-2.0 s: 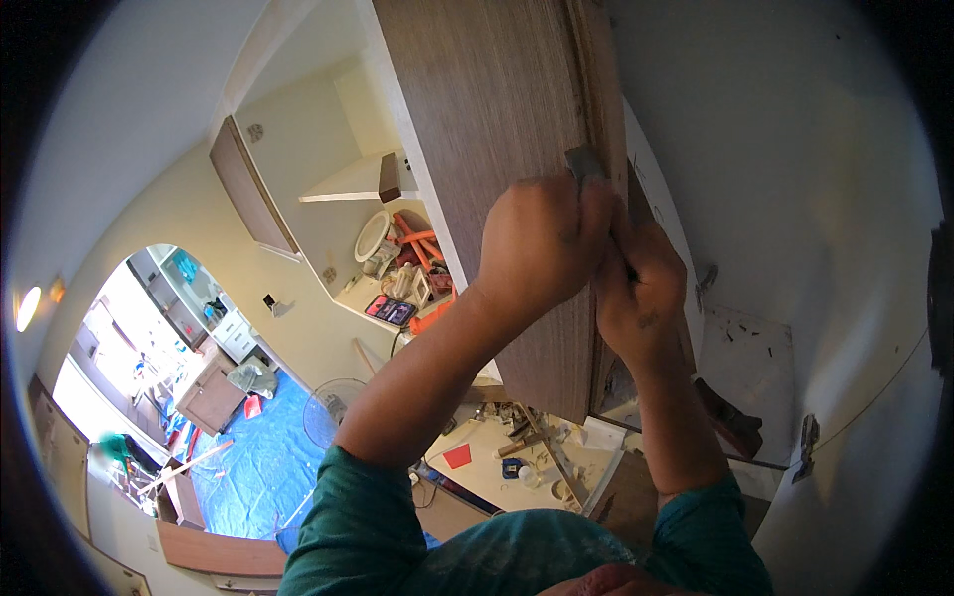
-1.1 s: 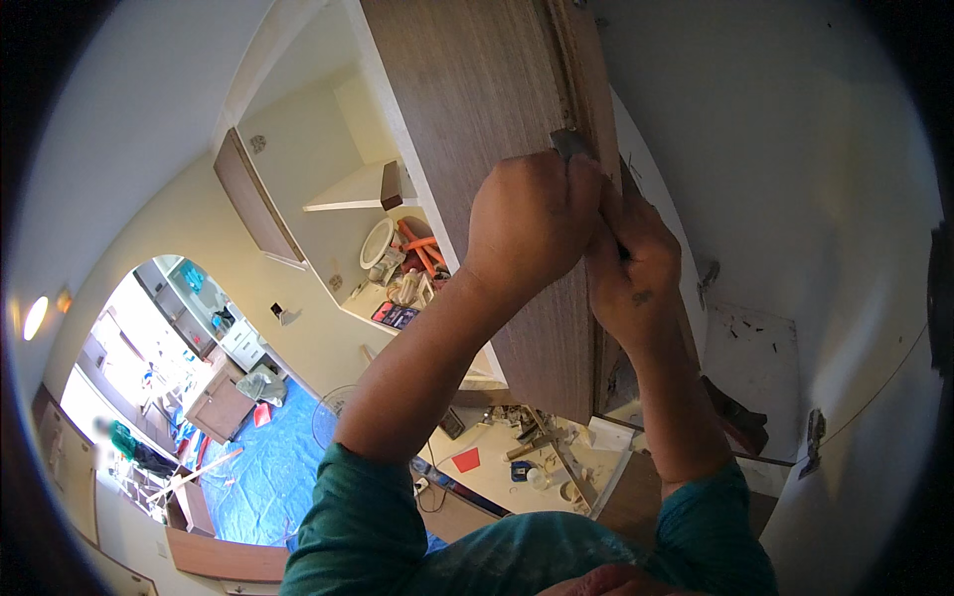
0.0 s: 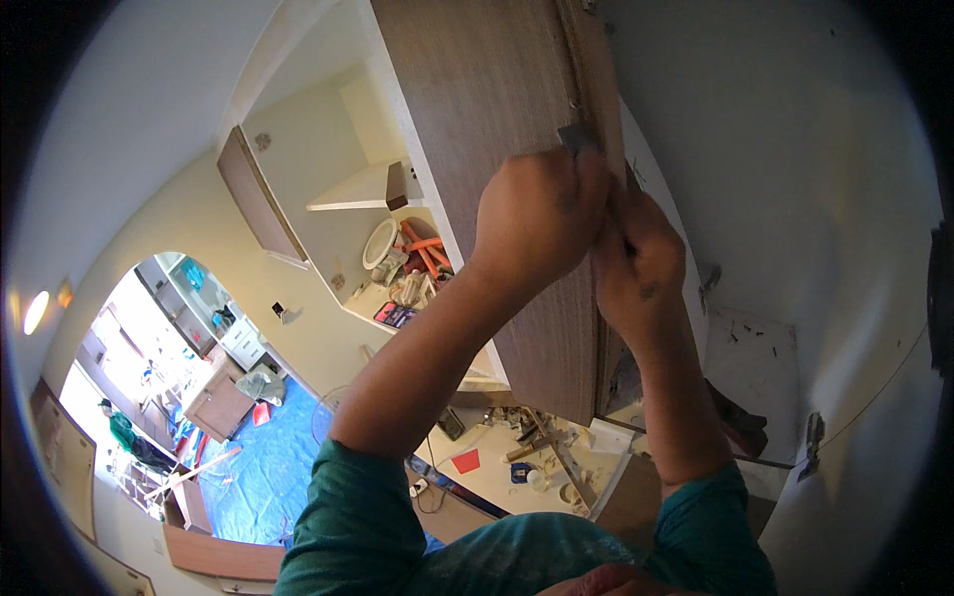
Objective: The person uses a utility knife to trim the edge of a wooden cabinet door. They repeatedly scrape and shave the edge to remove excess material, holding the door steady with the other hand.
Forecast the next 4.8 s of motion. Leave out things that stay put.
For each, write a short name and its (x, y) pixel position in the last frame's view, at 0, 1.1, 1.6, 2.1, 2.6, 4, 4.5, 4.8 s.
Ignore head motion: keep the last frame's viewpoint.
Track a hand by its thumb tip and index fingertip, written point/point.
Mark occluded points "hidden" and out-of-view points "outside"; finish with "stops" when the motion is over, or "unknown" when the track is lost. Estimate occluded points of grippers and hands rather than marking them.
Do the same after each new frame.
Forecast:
flat dark metal blade: (578, 142) (608, 192) (702, 210) (706, 235) (670, 230) (566, 145) stops
left hand: (596, 181)/(579, 186) (589, 162)/(569, 184) (566, 115)/(585, 78) (559, 191)/(578, 178) (560, 306)/(547, 297) (569, 167)/(556, 193) (572, 158)/(557, 193) (570, 158)/(556, 189)
right hand: (596, 216)/(597, 169) (596, 210)/(598, 157) (708, 230)/(701, 186) (712, 265)/(705, 216) (645, 237)/(657, 183) (584, 215)/(586, 165) stops

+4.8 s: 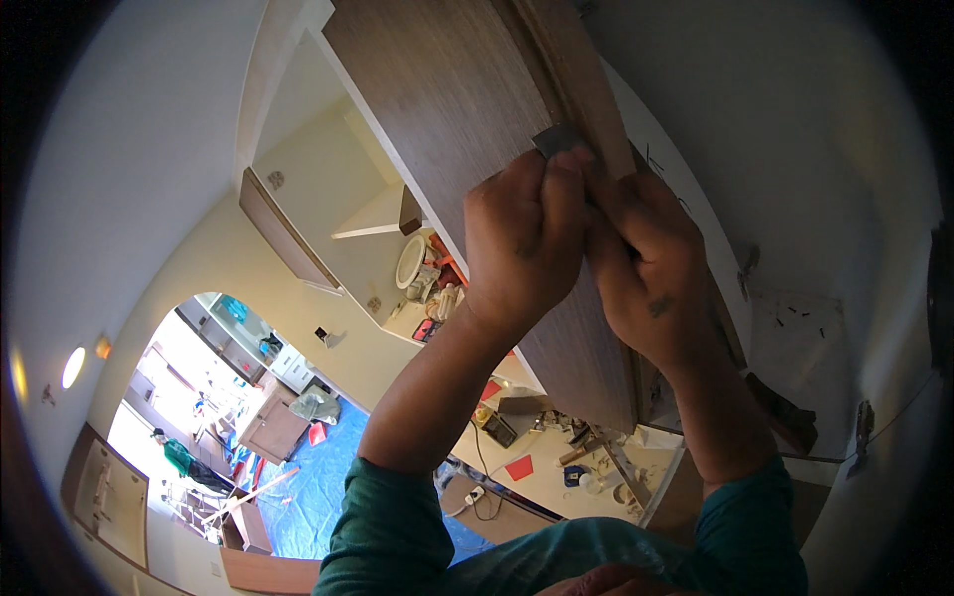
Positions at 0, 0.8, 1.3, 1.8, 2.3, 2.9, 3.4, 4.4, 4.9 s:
flat dark metal blade: (558, 142) (551, 117) (563, 136) (554, 135) (554, 131) (555, 133) (553, 128) (547, 113) (540, 86)
left hand: (564, 163)/(557, 200) (564, 138)/(553, 173) (570, 157)/(565, 193) (572, 150)/(568, 179) (568, 142)/(562, 170) (567, 150)/(563, 175) (567, 151)/(571, 162) (564, 133)/(564, 158) (556, 111)/(558, 142)
right hand: (586, 223)/(583, 163) (581, 203)/(576, 143) (609, 252)/(602, 175) (589, 228)/(592, 169) (594, 214)/(586, 156) (589, 222)/(587, 164) (597, 211)/(583, 157) (588, 203)/(580, 145) (583, 182)/(576, 128)

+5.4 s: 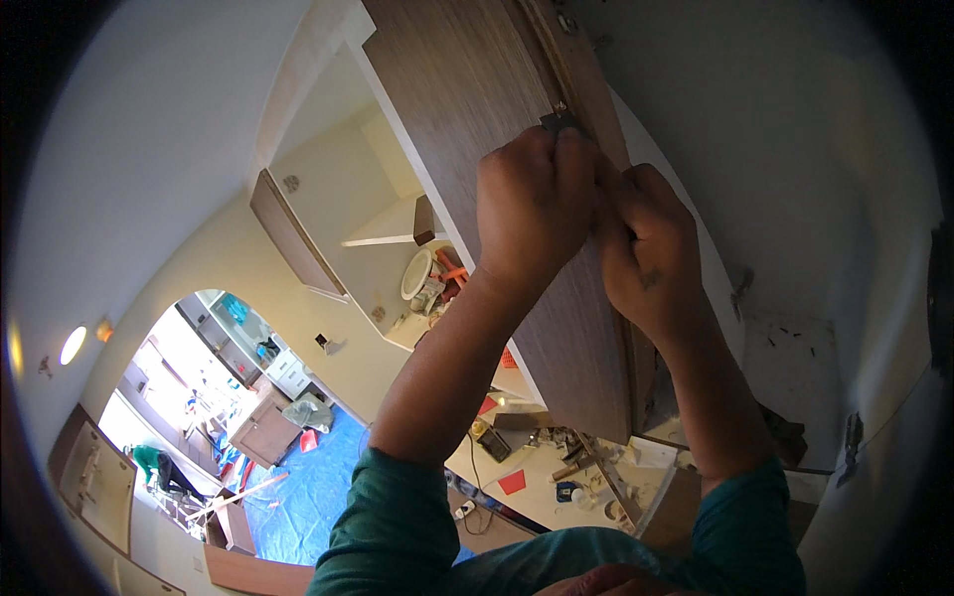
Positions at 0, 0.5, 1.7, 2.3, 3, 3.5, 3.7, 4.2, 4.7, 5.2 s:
flat dark metal blade: (560, 122) (559, 115) (558, 111) (551, 88) (544, 92) (697, 240) (705, 340) (700, 441) (660, 460) (608, 472)
left hand: (575, 142)/(573, 168) (577, 142)/(578, 156) (570, 124)/(570, 153) (564, 106)/(562, 134) (555, 95)/(556, 124) (499, 49)/(497, 32) (514, 77)/(534, 52) (544, 161)/(577, 146) (607, 463)/(614, 420) (575, 467)/(580, 465)
right hand: (593, 205)/(589, 156) (591, 198)/(586, 148) (597, 186)/(588, 142) (591, 170)/(581, 122) (586, 157)/(577, 113) (702, 253)/(690, 207) (734, 366)/(699, 333) (731, 446)/(690, 442) (691, 451)/(644, 461) (636, 461)/(604, 483)

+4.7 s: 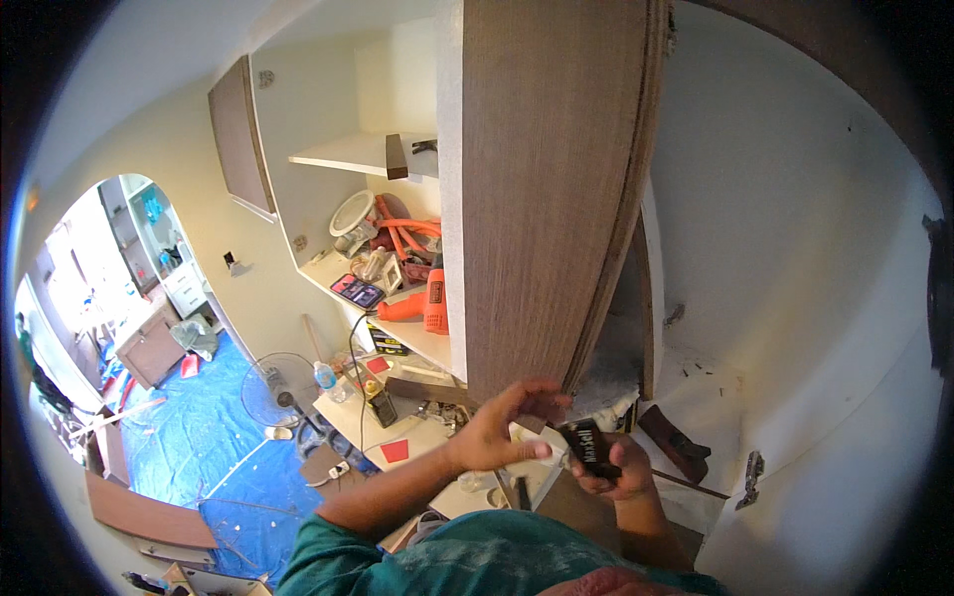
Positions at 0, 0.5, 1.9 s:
flat dark metal blade: (590, 448) (536, 453) (567, 453)
left hand: (548, 442)/(556, 402) (504, 442)/(507, 442) (455, 429)/(453, 426)
right hand: (624, 444)/(571, 448) (569, 445)/(527, 463) (588, 476)/(539, 442)

